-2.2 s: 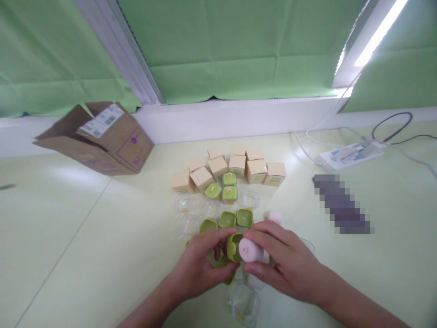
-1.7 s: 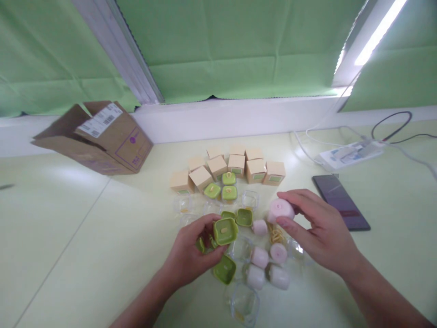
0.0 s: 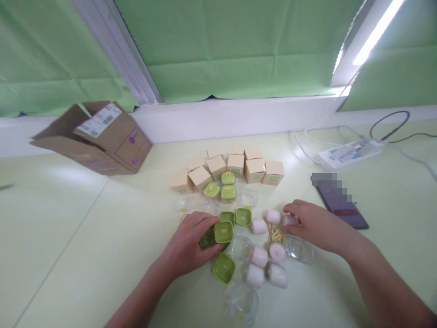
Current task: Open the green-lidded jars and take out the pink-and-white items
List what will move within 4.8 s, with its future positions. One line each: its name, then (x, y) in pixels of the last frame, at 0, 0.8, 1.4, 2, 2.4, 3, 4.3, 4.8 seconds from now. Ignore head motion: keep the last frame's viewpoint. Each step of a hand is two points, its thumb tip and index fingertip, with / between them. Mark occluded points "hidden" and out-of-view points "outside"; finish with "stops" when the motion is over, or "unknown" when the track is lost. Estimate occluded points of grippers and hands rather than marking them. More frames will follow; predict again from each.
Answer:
green square lid: (223, 231) (216, 236) (218, 237) (218, 237) (218, 237) (218, 239) (218, 236) (230, 257)
left hand: (219, 243)/(221, 223) (214, 244)/(219, 226) (219, 247)/(217, 224) (201, 225)/(202, 229) (202, 225)/(202, 230) (213, 248)/(220, 227) (213, 236)/(217, 230) (229, 256)/(234, 249)
right hand: (286, 225)/(285, 220) (280, 217)/(283, 208) (286, 205)/(292, 216) (284, 198)/(292, 208) (283, 200)/(292, 207) (284, 200)/(291, 207) (287, 192)/(290, 199) (238, 273)/(233, 261)

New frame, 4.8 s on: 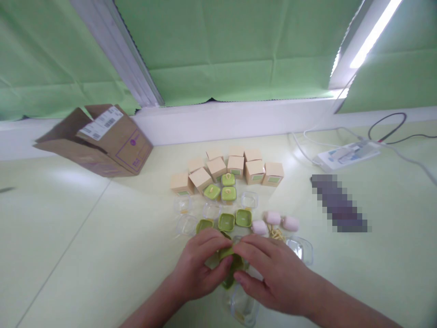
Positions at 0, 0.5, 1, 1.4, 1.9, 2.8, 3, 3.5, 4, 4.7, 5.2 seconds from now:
green square lid: (230, 258) (236, 269) (235, 264) (237, 268) (237, 269) (234, 265) (233, 265) (217, 251) (208, 249) (205, 256) (208, 258)
small yellow ring handle: hidden hidden hidden hidden hidden hidden hidden (262, 236) (277, 230) hidden hidden
left hand: (229, 257)/(234, 250) (240, 303)/(241, 250) (240, 278)/(244, 246) (240, 282)/(246, 247) (241, 282)/(246, 251) (236, 278)/(240, 251) (233, 275)/(238, 250) (216, 263)/(223, 239) (202, 258)/(217, 238) (199, 265)/(206, 251) (203, 267)/(207, 253)
right hand: (239, 274)/(234, 261) (244, 262)/(240, 259) (242, 265)/(242, 270) (241, 260)/(252, 270) (239, 263)/(250, 277) (245, 259)/(246, 271) (245, 261)/(245, 270) (272, 232)/(269, 238) (282, 227)/(284, 235) (282, 228)/(283, 235) (277, 228)/(280, 237)

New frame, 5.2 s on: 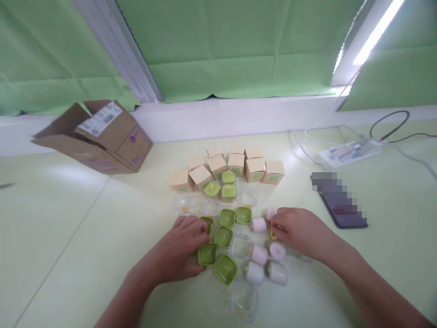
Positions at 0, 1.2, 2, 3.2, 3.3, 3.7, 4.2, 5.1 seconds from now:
green square lid with yellow handle: (229, 190) (229, 190) (229, 190) (229, 190) (229, 190) (233, 191) (237, 218) (250, 254)
clear square jar: (229, 200) (229, 200) (229, 200) hidden hidden hidden (227, 226) (236, 256)
left hand: (203, 263)/(207, 249) (203, 233)/(199, 242) (203, 227)/(201, 236) (231, 200)/(232, 189) (231, 201)/(233, 187) (234, 203)/(235, 187) (234, 230)/(241, 208) (249, 277)/(252, 237)
right hand: (278, 225)/(280, 234) (282, 196)/(288, 203) (280, 194)/(286, 201) (281, 193)/(286, 201) (281, 193)/(286, 201) (281, 193)/(287, 201) (281, 193)/(287, 203) (254, 259)/(262, 259)

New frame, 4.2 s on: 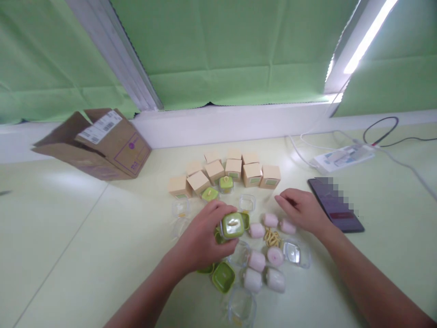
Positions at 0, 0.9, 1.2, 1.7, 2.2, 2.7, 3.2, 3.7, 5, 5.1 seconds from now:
green square lid with yellow handle: (233, 225) (245, 261) (246, 261) (246, 261) (246, 261) (246, 259) (246, 255) (246, 249) (285, 198) (287, 195)
clear square jar: (224, 233) (232, 263) (233, 264) (233, 263) (231, 263) (230, 262) (228, 262) (227, 259) (230, 234) (227, 231)
pale pink-and-white cylinder: hidden hidden hidden hidden hidden hidden (236, 263) (237, 258) (281, 205) (283, 202)
left hand: (231, 237)/(238, 215) (246, 285)/(248, 243) (249, 286)/(250, 245) (248, 282)/(252, 246) (246, 281)/(252, 245) (243, 280)/(249, 244) (242, 277)/(246, 240) (243, 273)/(242, 237) (229, 246)/(229, 222) (227, 243)/(227, 220)
right hand: (278, 199)/(284, 208) (249, 266)/(258, 266) (251, 265)/(260, 268) (251, 263)/(259, 268) (252, 261)/(259, 267) (253, 258)/(261, 267) (256, 253)/(264, 264) (256, 243)/(249, 244) (288, 190)/(288, 197) (289, 188)/(289, 195)

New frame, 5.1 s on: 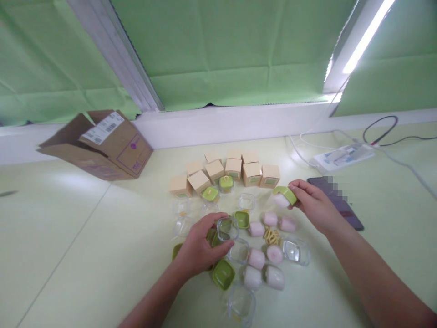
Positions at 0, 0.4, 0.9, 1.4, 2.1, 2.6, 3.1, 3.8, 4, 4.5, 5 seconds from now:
green square lid with yellow handle: (285, 194) (284, 194) (283, 198) (282, 200) (281, 199) (281, 199) (281, 199) (281, 199) (281, 199) (282, 198) (271, 212)
clear square jar: (227, 229) (220, 221) (222, 224) (222, 221) stops
pale pink-and-white cylinder: (281, 200) (280, 201) (279, 204) (278, 205) (278, 205) (278, 205) (278, 205) (278, 205) (278, 205) (278, 205) (274, 221)
left hand: (227, 240)/(226, 218) (221, 231)/(219, 210) (220, 234)/(220, 211) (223, 232)/(220, 208) (213, 225)/(212, 225) (227, 246)/(219, 254) (229, 246)/(218, 254) (228, 246)/(218, 255) (227, 246)/(218, 256) (227, 249)/(217, 259) (231, 262)/(230, 266)
right hand: (287, 187)/(287, 194) (287, 187)/(287, 193) (284, 192)/(286, 198) (283, 193)/(282, 199) (289, 187)/(294, 199) (289, 194)/(293, 203) (289, 195)/(292, 202) (289, 190)/(293, 198) (282, 197)/(283, 191) (279, 202)/(276, 194) (274, 212)/(269, 210)

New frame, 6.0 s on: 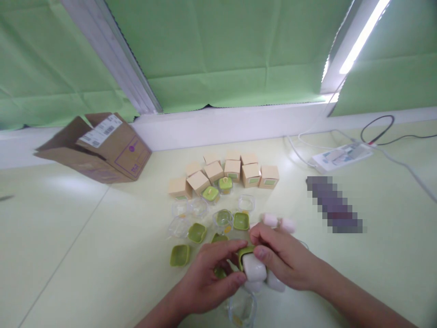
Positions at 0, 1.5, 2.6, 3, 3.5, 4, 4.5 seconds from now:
green square lid with yellow handle: (246, 255) (236, 261) (241, 254) (240, 250) stops
pale pink-and-white cylinder: (254, 268) (245, 269) (258, 244) (273, 213) (278, 202) (276, 206) (276, 206)
left hand: (246, 279)/(248, 245) (233, 273)/(242, 271) (238, 269)/(245, 240) (234, 265)/(241, 236) stops
right hand: (253, 251)/(256, 254) (240, 278)/(236, 260) (255, 263)/(249, 231) (269, 218)/(267, 204) (274, 204)/(272, 198) (272, 208)/(272, 204) (272, 208)/(271, 204)

